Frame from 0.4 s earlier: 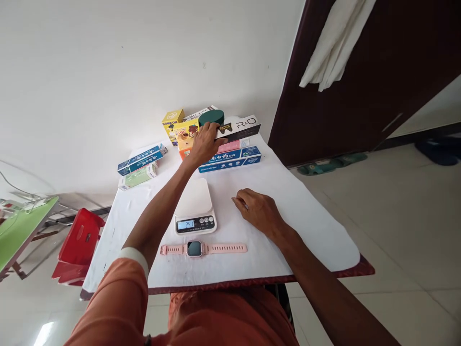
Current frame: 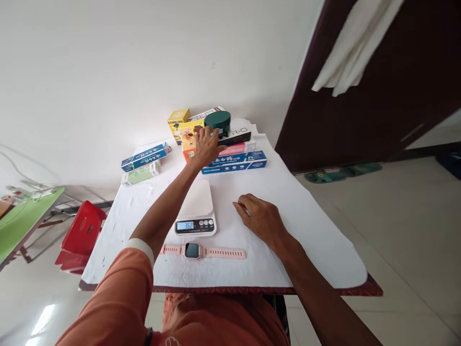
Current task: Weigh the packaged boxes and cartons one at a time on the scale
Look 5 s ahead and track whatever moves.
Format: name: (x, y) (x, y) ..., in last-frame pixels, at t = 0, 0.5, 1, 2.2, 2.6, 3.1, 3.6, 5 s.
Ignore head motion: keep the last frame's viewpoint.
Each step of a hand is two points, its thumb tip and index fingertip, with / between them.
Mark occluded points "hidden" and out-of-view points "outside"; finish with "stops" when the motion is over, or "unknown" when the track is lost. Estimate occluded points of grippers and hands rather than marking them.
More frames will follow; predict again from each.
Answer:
blue toothpaste box: (145, 157) (145, 157) (148, 157) (192, 192) (187, 193) (201, 186) (238, 151) (226, 156)
left hand: (228, 146)/(221, 135) (154, 175)/(135, 165) (148, 164)/(137, 156) (179, 200)/(176, 178) (161, 185)/(149, 155) (191, 193)/(188, 179) (226, 156)/(224, 145) (140, 190)/(140, 187)

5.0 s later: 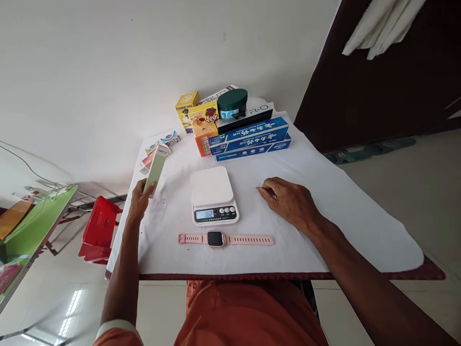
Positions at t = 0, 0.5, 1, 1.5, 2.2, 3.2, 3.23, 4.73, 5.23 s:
light green toothpaste box: (156, 168) (214, 182) (212, 182) (218, 177) (245, 125) stops
pink toothpaste box: (148, 159) (148, 159) (148, 159) (148, 159) (148, 159) hidden hidden (211, 185) (213, 149)
left hand: (154, 181)/(152, 179) (200, 194)/(195, 179) (180, 174)/(167, 153) (211, 188)/(205, 173) (245, 138)/(235, 119) unknown
right hand: (261, 187)/(265, 196) (261, 187)/(265, 195) (261, 186)/(264, 194) (251, 194)/(255, 202) (257, 191)/(261, 200) (254, 191)/(259, 199) stops

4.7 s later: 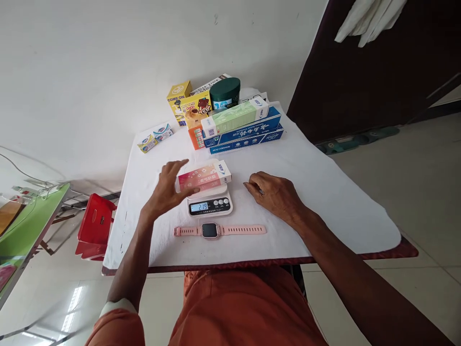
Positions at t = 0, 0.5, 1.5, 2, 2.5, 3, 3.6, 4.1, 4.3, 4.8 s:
pink toothpaste box: (204, 178) (205, 141) (209, 108) stops
yellow soap box: (148, 143) (148, 143) (148, 143) (148, 141) (149, 159) (190, 174) (201, 178) (202, 175) (221, 161) (264, 150)
left hand: (198, 188)/(190, 162) (199, 156)/(190, 136) (171, 127)/(164, 117) (156, 148)/(144, 138) (154, 162)/(147, 157) (195, 183)/(191, 164) (198, 170)/(189, 146) (204, 185)/(204, 170) (222, 172)/(221, 153) (262, 162)/(259, 148)

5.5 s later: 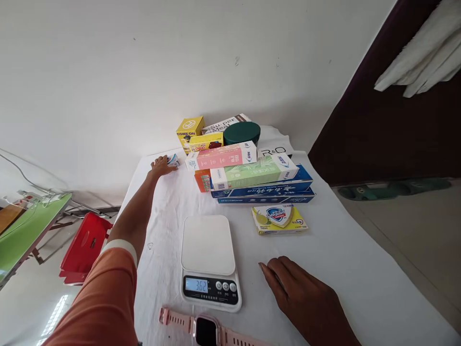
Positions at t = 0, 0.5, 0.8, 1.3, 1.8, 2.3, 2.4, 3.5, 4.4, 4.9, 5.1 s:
pink toothpaste box: (221, 157) (221, 157) (221, 157) (221, 157) (221, 157) (221, 157) (221, 157) (226, 150) (210, 248) (205, 261) (211, 249)
white and blue soap box: (171, 161) (166, 192) (196, 234) (202, 259) (202, 259) (259, 227) (277, 220) (275, 212) stops
left hand: (176, 168)/(169, 156) (167, 202)/(163, 189) (193, 247)/(193, 223) (174, 266)/(158, 218) (199, 261)/(193, 225) (253, 239)/(248, 210) (269, 230)/(262, 204) (218, 160)/(215, 146) (204, 261)/(203, 235) (197, 273)/(193, 227) (202, 261)/(207, 236)
right hand: (269, 262)/(270, 272) (265, 262)/(271, 275) (264, 265)/(268, 273) (262, 264)/(266, 268) (262, 262)/(267, 268) (263, 262)/(263, 265) (263, 262)/(263, 266) (264, 263)/(265, 268) (262, 263)/(268, 271) stops

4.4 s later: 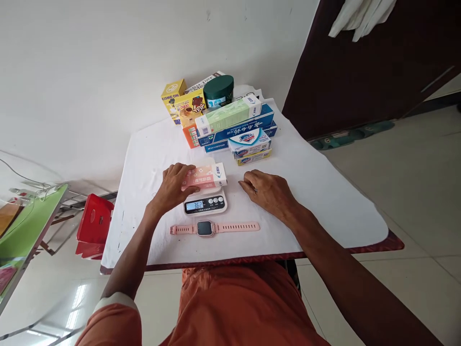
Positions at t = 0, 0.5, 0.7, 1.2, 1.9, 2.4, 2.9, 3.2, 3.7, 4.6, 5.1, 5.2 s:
light green toothpaste box: (228, 115) (228, 115) (228, 115) (228, 115) (228, 115) (233, 111) (203, 140) (204, 177) (202, 177) (146, 148) (142, 145) (142, 145)
pink toothpaste box: (202, 177) (199, 178) (203, 176) (154, 147) (142, 136) stops
left hand: (199, 187)/(196, 170) (194, 186)/(187, 157) (198, 189)/(200, 171) (153, 155)/(150, 146) (169, 123)/(160, 114) (232, 124)/(224, 113) (197, 155)/(189, 137) (199, 188)/(197, 171) (194, 184)/(187, 165) (144, 159)/(143, 150) (161, 131)/(155, 123) (180, 121)/(175, 112)

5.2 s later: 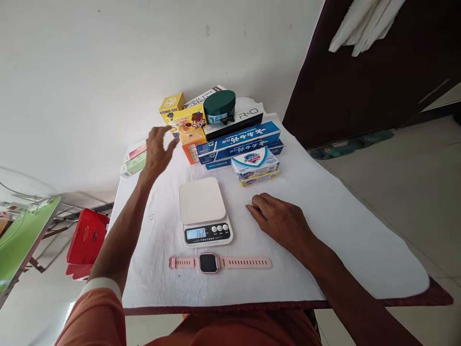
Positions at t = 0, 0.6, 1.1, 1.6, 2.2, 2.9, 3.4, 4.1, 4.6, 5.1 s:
blue toothpaste box: (238, 141) (243, 139) (208, 184) (205, 207) (210, 205) (142, 172) (138, 171) stops
white and blue soap box: (255, 163) (255, 163) (255, 163) (255, 163) (255, 163) (255, 163) (255, 163) (255, 163) (252, 156) (198, 203)
left hand: (178, 140)/(173, 130) (226, 157)/(219, 144) (188, 203)/(179, 186) (189, 220)/(180, 191) (195, 219)/(194, 197) (137, 181)/(136, 171) (187, 162)/(186, 148) (223, 159)/(227, 150) (250, 171)/(242, 152) (198, 214)/(194, 195)

